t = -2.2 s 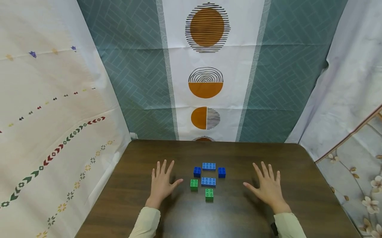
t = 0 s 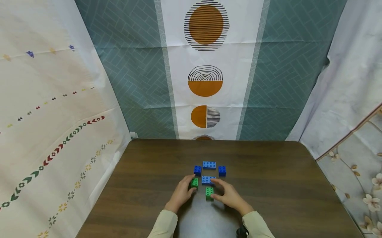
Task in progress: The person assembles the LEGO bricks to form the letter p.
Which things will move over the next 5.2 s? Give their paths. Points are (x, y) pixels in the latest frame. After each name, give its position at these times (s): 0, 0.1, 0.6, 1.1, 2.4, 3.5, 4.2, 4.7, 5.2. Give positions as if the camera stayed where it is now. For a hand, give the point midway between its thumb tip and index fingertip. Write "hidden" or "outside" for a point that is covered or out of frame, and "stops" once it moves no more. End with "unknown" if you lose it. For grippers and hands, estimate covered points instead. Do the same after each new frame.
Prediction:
green square brick: (195, 183) (195, 183) (195, 183) (195, 183) (197, 180) (206, 185) stops
left hand: (194, 182) (193, 182) (192, 183) (192, 183) (195, 181) (204, 186) (206, 186) stops

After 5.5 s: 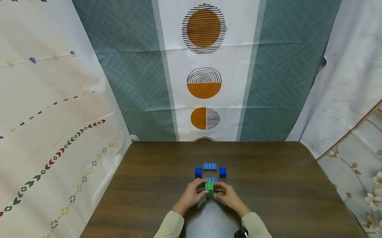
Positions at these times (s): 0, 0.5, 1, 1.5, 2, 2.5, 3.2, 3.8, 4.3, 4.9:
right hand: (211, 190) (214, 181) (212, 182) (211, 182) (212, 181) (216, 177) (216, 180) (214, 183) (211, 183) (210, 184)

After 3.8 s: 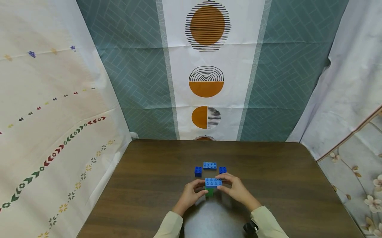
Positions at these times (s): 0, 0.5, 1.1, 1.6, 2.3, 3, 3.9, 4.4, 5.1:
right hand: (214, 183) (212, 183) (210, 183) (211, 183) (208, 184) (206, 183) (211, 173) (208, 166) (200, 167)

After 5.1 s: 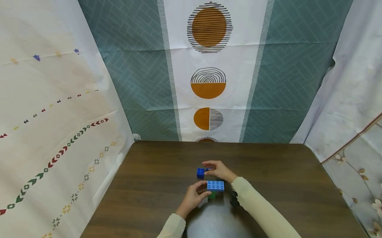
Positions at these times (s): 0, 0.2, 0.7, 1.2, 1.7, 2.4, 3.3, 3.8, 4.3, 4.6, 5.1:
dark blue square brick: (201, 173) (201, 173) (201, 173) (200, 173) (201, 173) (207, 167) (213, 173) (213, 178) (212, 182) stops
right hand: (202, 169) (201, 170) (200, 172) (200, 173) (200, 173) (206, 166) (213, 170) (213, 177) (212, 181) stops

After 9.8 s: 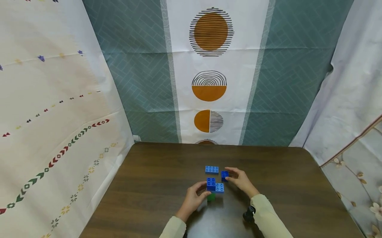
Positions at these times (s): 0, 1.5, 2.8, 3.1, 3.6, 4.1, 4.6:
dark blue square brick: (225, 176) (225, 173) (225, 183) stops
right hand: (224, 173) (225, 173) (224, 182) (224, 183) (223, 184) (224, 177) (225, 168)

